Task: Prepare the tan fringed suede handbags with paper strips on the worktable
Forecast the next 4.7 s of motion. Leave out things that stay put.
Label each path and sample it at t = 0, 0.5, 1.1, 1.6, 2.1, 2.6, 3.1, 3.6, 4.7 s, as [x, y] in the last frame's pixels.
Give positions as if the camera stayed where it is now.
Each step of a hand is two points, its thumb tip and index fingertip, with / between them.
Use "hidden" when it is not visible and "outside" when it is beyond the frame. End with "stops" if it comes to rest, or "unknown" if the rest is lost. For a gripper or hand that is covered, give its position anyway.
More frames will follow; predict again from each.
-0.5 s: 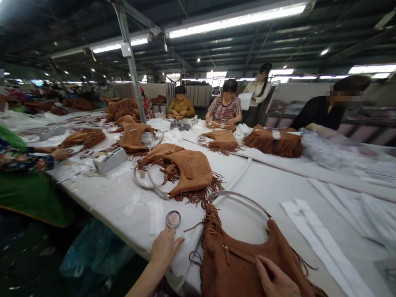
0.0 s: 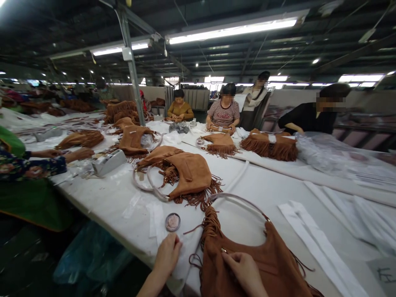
tan fringed suede handbag: [247, 269] [248, 270] [248, 271] [255, 280] [253, 281] [255, 284] [257, 284] [257, 284] [255, 289]
small white paper strip: [181, 247] [181, 232] [198, 244] [227, 257] [217, 263] [217, 279] [217, 273] [220, 271] [231, 281]
left hand: [180, 242]/[179, 245] [184, 231]/[185, 235] [201, 242]/[197, 246] [230, 252]/[228, 256] [220, 255]/[219, 259] [219, 270]/[213, 280] [217, 262]/[218, 274] [221, 260]/[220, 273] [242, 275]/[228, 282]

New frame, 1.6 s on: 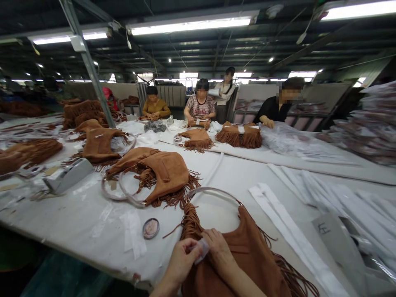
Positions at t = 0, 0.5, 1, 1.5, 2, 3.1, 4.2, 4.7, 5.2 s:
tan fringed suede handbag: [229, 262] [226, 266] [228, 267] [228, 268] [228, 268] [228, 272] [228, 272] [227, 275] [226, 276]
small white paper strip: [202, 250] [192, 259] [195, 273] [193, 268] [196, 265] [206, 272] [201, 279] stops
left hand: [204, 245]/[203, 248] [193, 250]/[195, 253] [195, 265]/[192, 275] [192, 258]/[194, 268] [195, 255]/[196, 267] [215, 264]/[204, 273] [210, 267]/[202, 275] [210, 268]/[200, 275] [211, 265]/[202, 274]
right hand: [203, 240]/[200, 241] [212, 249]/[206, 252] [213, 245]/[207, 245] [213, 254]/[205, 250] [210, 259]/[203, 252] [212, 258]/[207, 258] [211, 259]/[207, 258] [208, 261]/[205, 263] [208, 263]/[205, 265]

